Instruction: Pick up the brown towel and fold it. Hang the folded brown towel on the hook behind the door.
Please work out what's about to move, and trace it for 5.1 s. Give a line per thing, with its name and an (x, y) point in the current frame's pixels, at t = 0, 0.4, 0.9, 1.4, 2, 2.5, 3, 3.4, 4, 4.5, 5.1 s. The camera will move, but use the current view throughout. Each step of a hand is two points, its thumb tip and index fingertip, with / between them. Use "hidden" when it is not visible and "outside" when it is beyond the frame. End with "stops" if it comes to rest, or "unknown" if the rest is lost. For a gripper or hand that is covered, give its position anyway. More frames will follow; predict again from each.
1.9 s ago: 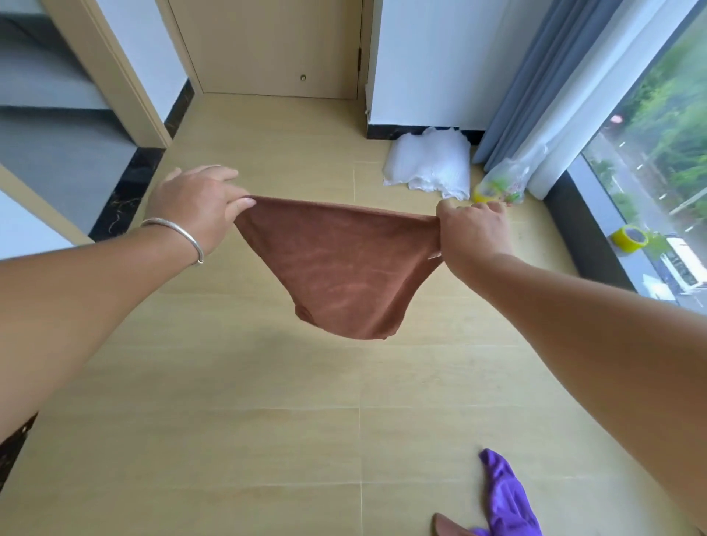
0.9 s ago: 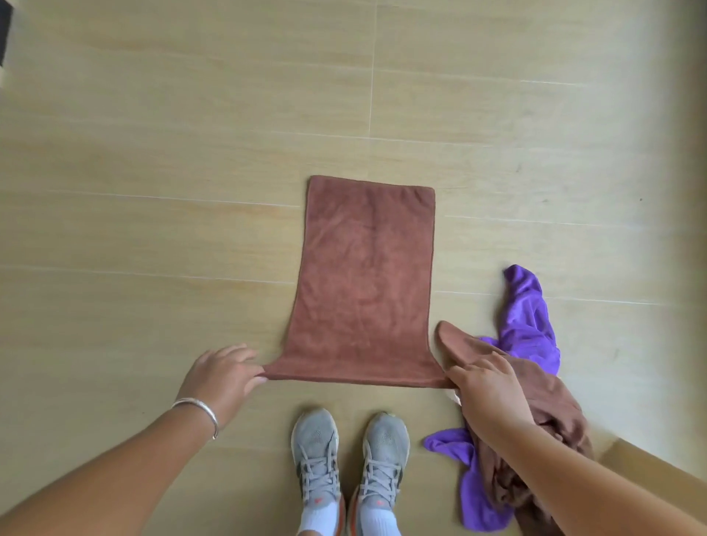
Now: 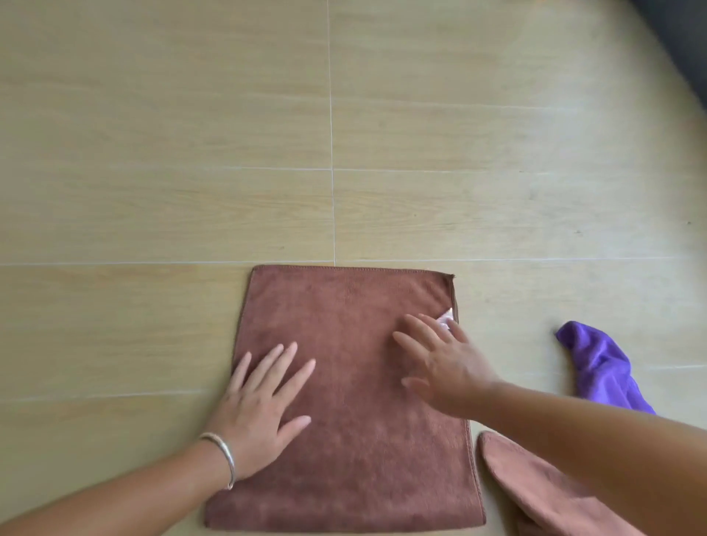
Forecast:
brown towel: (348, 398) (348, 330) (346, 316) (346, 305) (344, 405) hidden hidden hidden hidden hidden hidden
left hand: (307, 412)/(305, 367) (292, 345)/(291, 300) (266, 424)/(264, 365) (259, 397)/(259, 359) (26, 396)/(92, 321) unknown
right hand: (403, 376)/(396, 329) (401, 331)/(397, 292) (413, 447)/(408, 386) (417, 420)/(409, 386) (658, 395)/(599, 342) unknown

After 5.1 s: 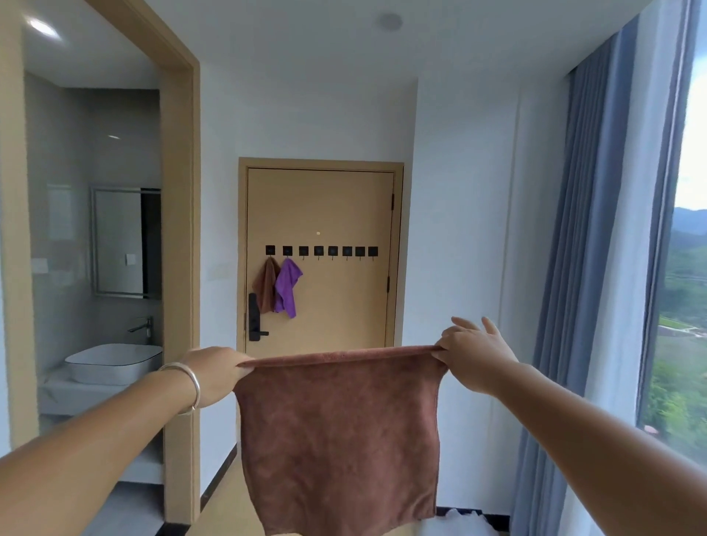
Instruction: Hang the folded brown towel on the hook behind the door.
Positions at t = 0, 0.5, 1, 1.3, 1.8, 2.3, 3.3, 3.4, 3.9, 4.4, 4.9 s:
brown towel: (340, 440) (324, 362) (316, 345) (305, 326) (288, 311) (288, 294) (298, 284) (299, 284) (300, 276) stops
left hand: (256, 358)/(243, 387) (266, 321)/(258, 337) (271, 308)/(263, 320) (265, 293)/(262, 303) (255, 286)/(251, 293) (260, 273)/(257, 279) (279, 264)/(278, 268) (280, 262)/(278, 267) (274, 261)/(287, 259) (288, 261)/(291, 260) (288, 259)/(291, 259)
right hand: (439, 350)/(432, 349) (385, 315)/(385, 318) (366, 305)/(367, 309) (350, 297)/(349, 297) (326, 287)/(328, 291) (319, 275)/(320, 279) (324, 264)/(327, 267) (324, 262)/(326, 266) (323, 257)/(316, 257) (317, 258)/(316, 258) (314, 255)/(314, 256)

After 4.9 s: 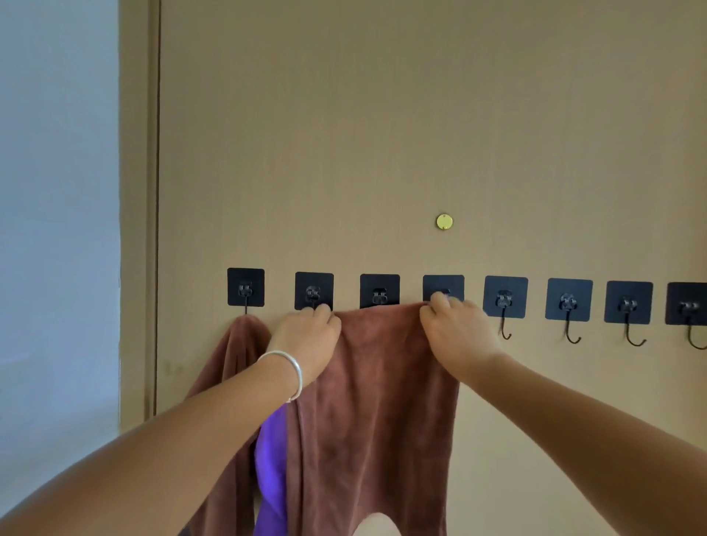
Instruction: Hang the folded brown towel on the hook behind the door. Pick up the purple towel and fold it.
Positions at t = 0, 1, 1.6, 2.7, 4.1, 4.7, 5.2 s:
brown towel: (373, 418) (380, 445) (376, 425) (374, 432) (446, 391) hidden hidden
left hand: (316, 329)/(330, 324) (343, 363)/(329, 363) (318, 330)/(347, 328) (348, 390)/(346, 383) outside unknown
right hand: (435, 317)/(430, 317) (419, 358)/(429, 358) (425, 336)/(404, 327) (399, 375)/(395, 353) outside unknown

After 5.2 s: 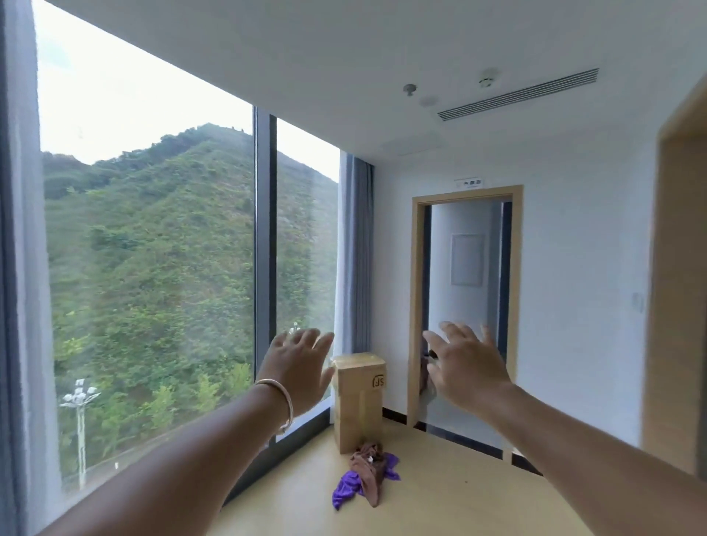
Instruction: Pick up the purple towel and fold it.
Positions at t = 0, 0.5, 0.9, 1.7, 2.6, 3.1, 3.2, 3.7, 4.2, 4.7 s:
left hand: (337, 362)/(333, 325) (487, 374)/(480, 344) (512, 373)/(509, 342) (506, 337)/(504, 316) (521, 318)/(519, 305) (504, 310)/(503, 300) (498, 310)/(497, 300) (461, 311)/(457, 303) (418, 319)/(412, 312) (396, 344)/(388, 340)
right hand: (429, 357)/(423, 327) (568, 381)/(563, 350) (586, 386)/(590, 363) (554, 345)/(560, 329) (559, 325)/(563, 315) (533, 314)/(536, 306) (527, 314)/(529, 306) (487, 311)/(486, 304) (440, 313)/(435, 307) (409, 338)/(403, 334)

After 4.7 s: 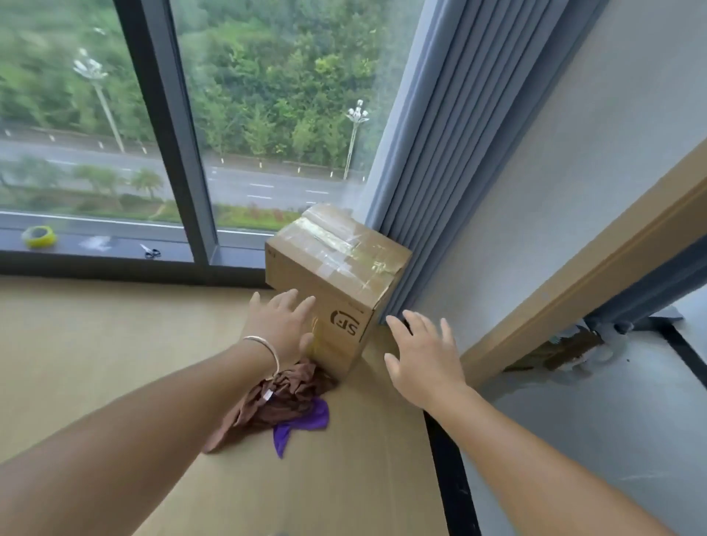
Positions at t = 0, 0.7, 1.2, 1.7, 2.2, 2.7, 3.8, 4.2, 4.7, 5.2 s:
purple towel: (302, 422) (302, 422) (302, 422) (302, 418) (292, 419) (262, 390) outside outside outside (231, 529)
left hand: (315, 325)/(314, 287) (286, 466)/(275, 447) (285, 466)/(270, 451) (288, 445)/(278, 428) (272, 442)/(266, 431) (220, 420)/(217, 409) outside outside outside outside
right hand: (386, 348)/(390, 310) (346, 421)/(335, 403) (329, 445)/(322, 429) (323, 429)/(317, 413) (320, 406)/(319, 404) (288, 352)/(285, 350) outside (154, 458)/(148, 461) (261, 474)/(261, 474) (233, 470)/(239, 466)

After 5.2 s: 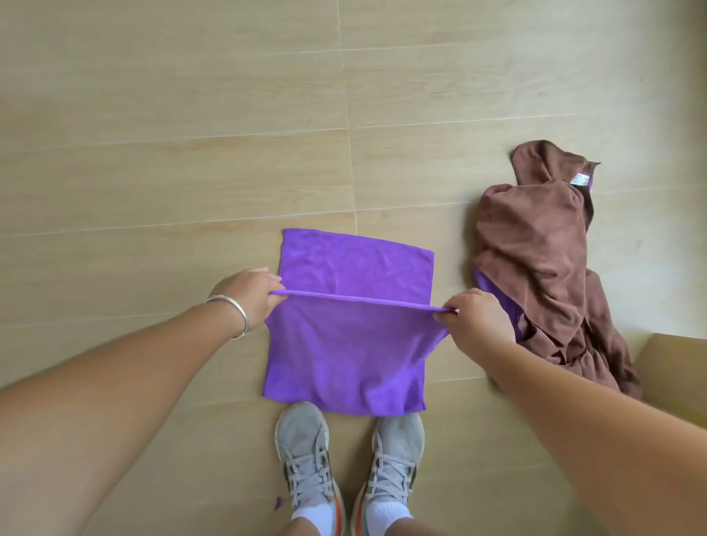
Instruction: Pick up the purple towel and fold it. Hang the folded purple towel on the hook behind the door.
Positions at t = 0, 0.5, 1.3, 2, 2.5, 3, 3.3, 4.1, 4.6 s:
purple towel: (351, 332) (352, 310) (358, 276) (357, 206) (358, 208) (355, 199) (337, 205) hidden hidden
left hand: (283, 289)/(275, 303) (312, 241)/(310, 240) (295, 191)/(293, 190) (333, 214)/(327, 182) (309, 278)/(309, 243) (296, 257)/(291, 244) (228, 196)/(240, 160) unknown
right hand: (438, 310)/(443, 319) (411, 252)/(420, 254) (421, 199)/(427, 195) (389, 213)/(396, 183) (392, 287)/(388, 254) (414, 260)/(416, 240) (443, 186)/(443, 159) unknown

